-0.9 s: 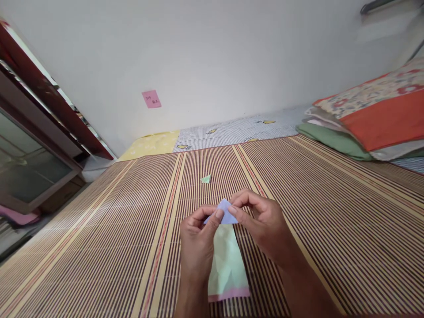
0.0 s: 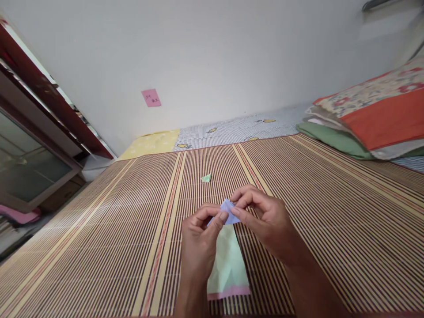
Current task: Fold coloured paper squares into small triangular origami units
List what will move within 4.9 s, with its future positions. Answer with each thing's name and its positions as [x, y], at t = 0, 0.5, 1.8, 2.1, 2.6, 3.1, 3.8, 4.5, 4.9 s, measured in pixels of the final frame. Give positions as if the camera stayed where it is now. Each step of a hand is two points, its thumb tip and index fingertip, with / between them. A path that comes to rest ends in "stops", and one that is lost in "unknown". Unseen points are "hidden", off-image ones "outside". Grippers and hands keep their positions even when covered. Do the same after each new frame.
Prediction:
purple folded origami paper: [227, 213] [227, 214] [229, 216] [229, 216] [233, 215] [244, 213] [227, 211] [228, 215] [229, 213]
left hand: [228, 211]/[229, 217] [227, 211]/[231, 214] [233, 212]/[230, 219] [232, 211]/[226, 217] [237, 220]/[229, 221] [226, 211]/[237, 223] [229, 213]/[227, 222] [235, 213]/[231, 211] [236, 210]/[234, 213]
right hand: [233, 208]/[238, 215] [234, 209]/[237, 214] [232, 208]/[237, 216] [232, 208]/[238, 216] [237, 205]/[245, 210] [247, 201]/[255, 206] [225, 214]/[228, 210] [239, 198]/[245, 208] [235, 201]/[237, 209]

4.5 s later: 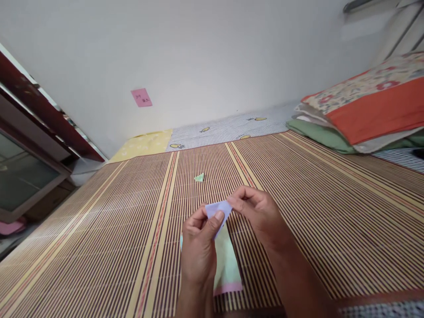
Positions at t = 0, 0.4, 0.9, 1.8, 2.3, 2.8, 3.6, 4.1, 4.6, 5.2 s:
purple folded origami paper: [218, 214] [220, 212] [217, 210] [210, 207] [214, 206] [217, 209] [213, 217] [216, 217] [216, 213] [218, 211]
left hand: [225, 211]/[221, 210] [226, 208]/[224, 211] [213, 206]/[212, 215] [208, 204]/[206, 208] [210, 202]/[211, 204] [204, 201]/[209, 197] [210, 203]/[209, 199] [211, 203]/[214, 201] [210, 201]/[212, 196] [208, 201]/[212, 203]
right hand: [229, 197]/[235, 206] [225, 199]/[227, 207] [217, 205]/[228, 216] [221, 207]/[224, 213] [223, 209]/[221, 212] [219, 206]/[212, 209] [214, 205]/[206, 206] [219, 206]/[206, 206] [218, 201]/[216, 207] [221, 199]/[219, 200]

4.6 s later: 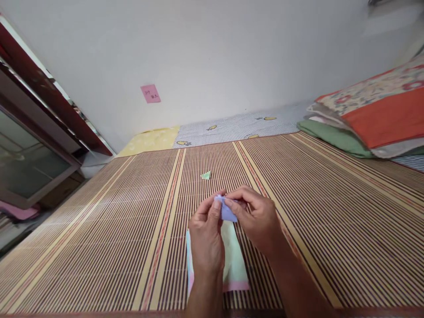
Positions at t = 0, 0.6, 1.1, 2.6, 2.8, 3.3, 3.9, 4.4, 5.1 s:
purple folded origami paper: [226, 210] [228, 209] [224, 220] [224, 208] [228, 202] [226, 212] [225, 209] [231, 213] [224, 212]
left hand: [220, 198]/[222, 193] [218, 198]/[222, 200] [211, 196]/[219, 195] [204, 197]/[214, 189] [217, 203]/[215, 190] [221, 201]/[217, 201] [218, 200]/[220, 206] [224, 202]/[226, 207] [215, 201]/[215, 206]
right hand: [228, 199]/[226, 204] [231, 197]/[229, 198] [231, 205]/[221, 199] [236, 200]/[223, 202] [241, 196]/[231, 198] [236, 202]/[223, 205] [227, 201]/[226, 203] [229, 201]/[225, 203] [225, 206]/[225, 205]

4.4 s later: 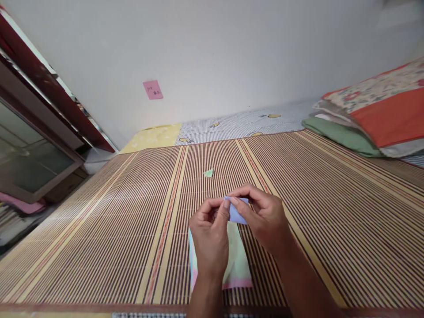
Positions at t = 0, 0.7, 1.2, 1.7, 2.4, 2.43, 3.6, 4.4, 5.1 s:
purple folded origami paper: [236, 210] [229, 209] [222, 207] [229, 206] [231, 203] [231, 203] [232, 202] [238, 213] [230, 210]
left hand: [229, 199]/[231, 204] [219, 198]/[220, 204] [215, 197]/[212, 205] [220, 198]/[219, 205] [231, 201]/[226, 204] [229, 201]/[226, 205] [229, 199]/[225, 201] [236, 216]/[237, 208] [223, 207]/[225, 209]
right hand: [234, 198]/[230, 201] [229, 203]/[230, 203] [223, 210]/[232, 220] [233, 205]/[248, 220] [230, 201]/[230, 207] [230, 201]/[229, 208] [231, 195]/[235, 204] [234, 194]/[235, 201] [235, 204]/[232, 207]

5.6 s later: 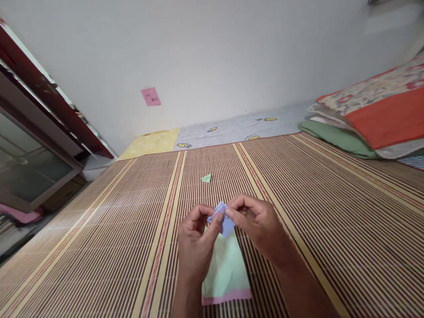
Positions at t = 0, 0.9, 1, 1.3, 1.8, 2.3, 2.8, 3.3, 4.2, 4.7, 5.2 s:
purple folded origami paper: [223, 219] [224, 222] [224, 222] [225, 222] [228, 222] [230, 227] [223, 217] [223, 217] [228, 224] [223, 224] [216, 202]
left hand: [221, 212]/[219, 221] [215, 210]/[218, 225] [215, 210]/[218, 225] [217, 212]/[220, 227] [226, 214]/[225, 217] [231, 218]/[230, 229] [221, 210]/[221, 217] [220, 210]/[222, 215] [231, 216]/[230, 224] [219, 212]/[219, 219] [214, 207]/[211, 212]
right hand: [226, 209]/[229, 218] [225, 211]/[220, 207] [225, 211]/[221, 207] [226, 210]/[223, 213] [233, 210]/[234, 217] [233, 211]/[232, 209] [226, 213]/[230, 223] [229, 208]/[231, 220] [225, 208]/[228, 216] [221, 220]/[229, 230] [222, 211]/[223, 207]

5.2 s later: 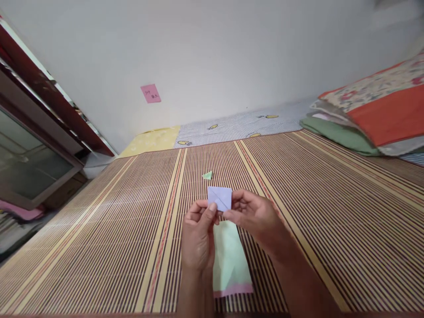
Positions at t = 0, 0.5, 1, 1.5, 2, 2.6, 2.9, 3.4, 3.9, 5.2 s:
purple folded origami paper: [219, 199] [226, 209] [227, 206] [222, 205] [219, 202] [221, 202] [223, 204] [222, 206] [223, 207] [225, 212]
left hand: [217, 203]/[214, 208] [221, 209]/[220, 209] [218, 206]/[223, 206] [217, 212]/[221, 217] [215, 206]/[215, 197] [216, 205]/[215, 199] [217, 205]/[217, 201] [218, 205]/[220, 206] [219, 207]/[221, 206] [229, 211]/[228, 219]
right hand: [225, 207]/[226, 204] [231, 209]/[237, 218] [233, 205]/[229, 207] [227, 210]/[228, 215] [225, 207]/[227, 213] [227, 204]/[228, 208] [229, 204]/[232, 209] [229, 204]/[230, 209] [228, 202]/[230, 203] [229, 201]/[225, 211]

